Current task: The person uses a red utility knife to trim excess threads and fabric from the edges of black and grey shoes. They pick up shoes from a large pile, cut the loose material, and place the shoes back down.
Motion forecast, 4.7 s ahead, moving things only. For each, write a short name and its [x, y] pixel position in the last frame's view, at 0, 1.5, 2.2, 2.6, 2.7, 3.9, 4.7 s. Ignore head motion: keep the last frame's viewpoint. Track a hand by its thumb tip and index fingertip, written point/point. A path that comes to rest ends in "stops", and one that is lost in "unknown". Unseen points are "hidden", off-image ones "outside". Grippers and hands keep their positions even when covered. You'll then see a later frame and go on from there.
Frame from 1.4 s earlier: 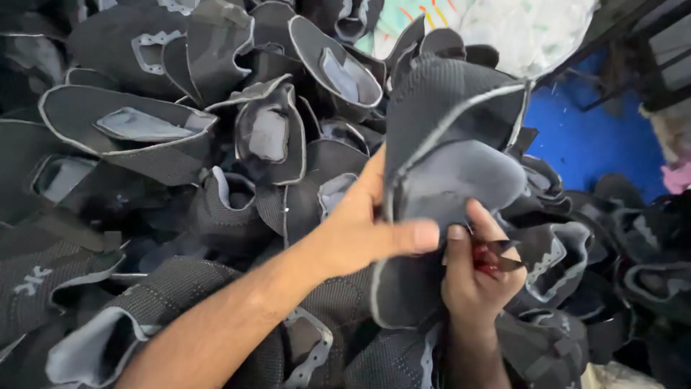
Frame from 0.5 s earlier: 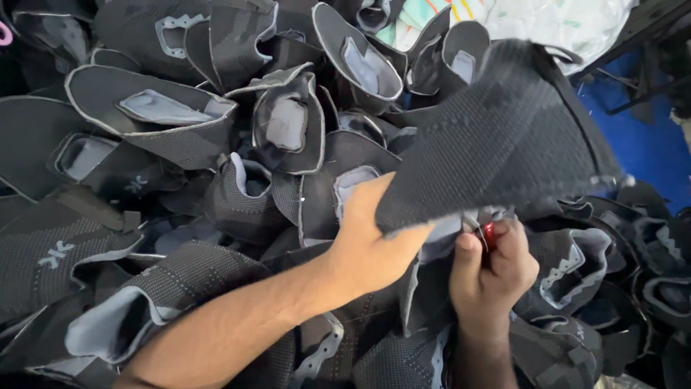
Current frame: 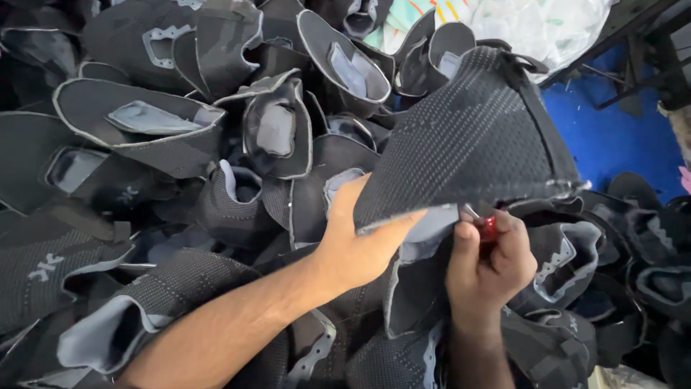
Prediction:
red thread snips: [483, 224] hidden [528, 248] [465, 217] [466, 216] [498, 237] [546, 245]
black and grey shoe upper: [464, 168] [486, 189] [446, 149] [426, 136] [421, 136] [451, 145] [414, 144]
left hand: [418, 215]/[419, 196] [433, 240]/[436, 206] [407, 183]/[417, 159] [399, 178]/[386, 142] [396, 177]/[384, 146] [385, 178]/[408, 163] [340, 150]/[397, 123]
right hand: [466, 221]/[482, 224] [453, 232]/[460, 228] [498, 219]/[507, 215] [450, 216]/[470, 217] [453, 212]/[475, 211] [467, 231]/[456, 243] [519, 218]/[523, 215]

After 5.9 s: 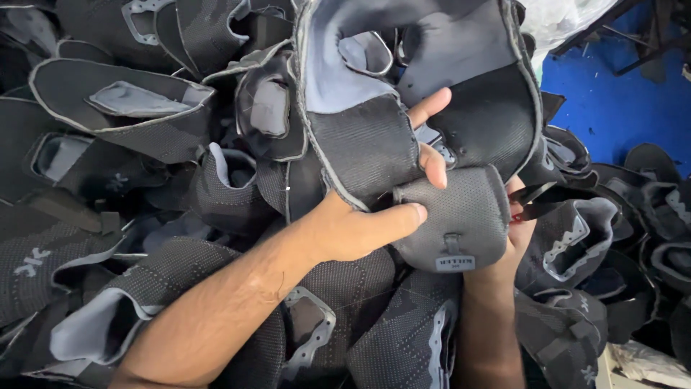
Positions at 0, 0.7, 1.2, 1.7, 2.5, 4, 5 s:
red thread snips: [523, 205] hidden hidden [506, 248] hidden [596, 216] hidden
black and grey shoe upper: [421, 124] [406, 155] [360, 156] [362, 163] [417, 150] hidden [280, 101]
black and grey shoe upper: hidden hidden hidden hidden hidden [472, 105] [458, 123]
left hand: [416, 213]/[432, 188] [450, 254]/[453, 236] [442, 291]/[447, 263] [412, 346]/[436, 302] [411, 267]/[438, 243] [152, 14]/outside [423, 194]/[429, 144]
right hand: [478, 197]/[486, 164] [457, 224]/[452, 208] [451, 246]/[459, 250] [472, 233]/[461, 228] [491, 238]/[485, 235] [596, 206]/[565, 235] [572, 198]/[556, 233]

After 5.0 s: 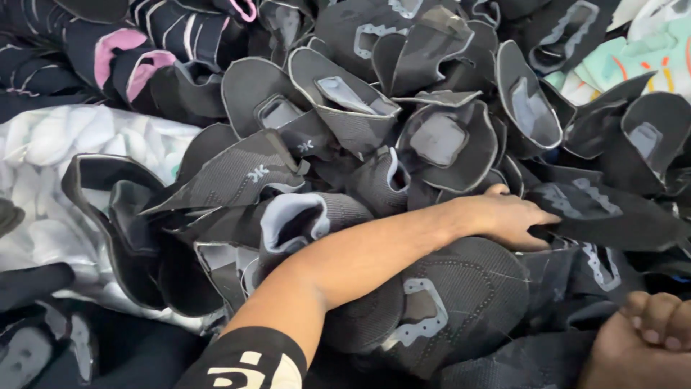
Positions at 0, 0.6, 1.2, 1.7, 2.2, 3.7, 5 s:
red thread snips: hidden outside outside outside [636, 302] hidden outside
black and grey shoe upper: [599, 214] [584, 186] [579, 328] [579, 328] [648, 146] [572, 122] hidden
black and grey shoe upper: [518, 265] [518, 265] [518, 265] [518, 265] [518, 265] [518, 265] [582, 197]
left hand: [542, 253]/[563, 220] [559, 207]/[550, 218] [574, 256]/[597, 239] [565, 283]/[603, 272] [571, 181]/[597, 195] [539, 144]/[555, 158] [580, 292]/[610, 288]
right hand: outside/[669, 351] outside outside/[682, 307] outside [642, 314]/[630, 297] [683, 361]/[671, 345] [685, 346]/[645, 353]

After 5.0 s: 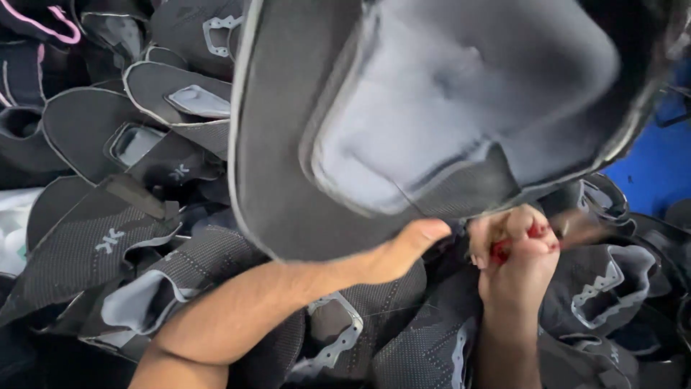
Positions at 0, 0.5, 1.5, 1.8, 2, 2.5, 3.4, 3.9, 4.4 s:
red thread snips: [545, 234] [643, 249] [487, 209] [487, 212] [492, 215] [496, 214] [479, 238] [567, 206] [580, 263]
black and grey shoe upper: [432, 119] [552, 205] [468, 127] [454, 128] [466, 136] [468, 135] [485, 139] [476, 150] [474, 180]
left hand: [436, 224]/[467, 205] [444, 167]/[482, 158] [440, 185]/[443, 167] [428, 199]/[432, 178] [433, 204]/[399, 152] [433, 186]/[436, 154] [438, 193]/[448, 169] [417, 167]/[429, 131] [400, 135]/[453, 136]
right hand: [536, 232]/[515, 247] [582, 233]/[561, 194] [482, 219]/[478, 215] [480, 220]/[478, 219] [481, 219]/[480, 218] [484, 220]/[487, 226] [464, 240]/[475, 238] [543, 210]/[552, 182] [531, 254]/[520, 215]

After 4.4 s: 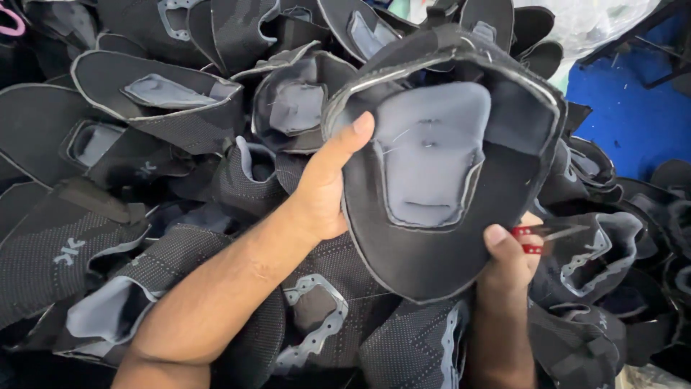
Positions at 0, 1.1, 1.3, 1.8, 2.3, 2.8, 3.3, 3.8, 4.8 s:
red thread snips: [540, 237] [441, 205] [444, 223] [457, 220] [445, 208] [433, 196] [496, 202] [574, 184] [496, 180]
black and grey shoe upper: [437, 162] [423, 136] [434, 145] [426, 145] [455, 196] [409, 149] [408, 149] [409, 148] [393, 150]
left hand: [361, 119]/[416, 118] [362, 168]/[381, 154] [386, 181]/[392, 162] [380, 183]/[386, 160] [407, 208]/[412, 183] [359, 149]/[375, 143] [360, 149]/[375, 138] [363, 150]/[382, 138] [327, 119]/[366, 108]
right hand: [495, 232]/[484, 193] [423, 209]/[446, 215] [418, 217]/[440, 216] [431, 209]/[455, 221] [431, 220]/[461, 185] [418, 202]/[438, 213] [491, 213]/[476, 211] [547, 170]/[535, 151] [507, 181]/[483, 192]

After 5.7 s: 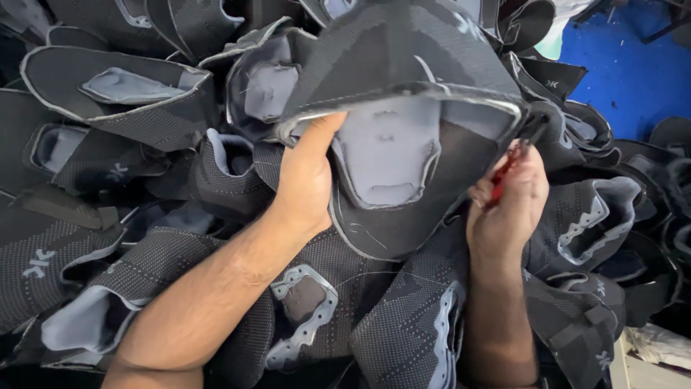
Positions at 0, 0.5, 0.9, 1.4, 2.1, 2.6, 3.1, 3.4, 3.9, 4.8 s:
red thread snips: [510, 165] [501, 181] [523, 184] [632, 193] [510, 136] [471, 118] [510, 132] [542, 169] [544, 158] [506, 133]
black and grey shoe upper: [402, 124] [405, 126] [419, 126] [393, 118] [299, 51] [322, 63] [308, 32] [315, 46] [345, 58] [302, 99]
bunch of black shoe uppers: [362, 303] [362, 303] [362, 303] [362, 303] [368, 239] [367, 212] [353, 223] [353, 241] [365, 240] [352, 242]
left hand: [338, 110]/[363, 90] [342, 114]/[366, 92] [349, 121]/[367, 96] [317, 112]/[325, 97] [279, 13]/[257, 26] [295, 85]/[269, 104] [270, 140]/[291, 121] [272, 139]/[294, 111] [304, 103]/[294, 107] [274, 133]/[263, 127]
right hand: [534, 161]/[505, 152] [522, 168]/[492, 162] [549, 192]/[508, 172] [646, 230]/[568, 205] [457, 111]/[454, 110] [452, 133]/[456, 132] [472, 140]/[473, 152] [494, 167]/[496, 176] [493, 166]/[509, 172] [458, 144]/[472, 136]

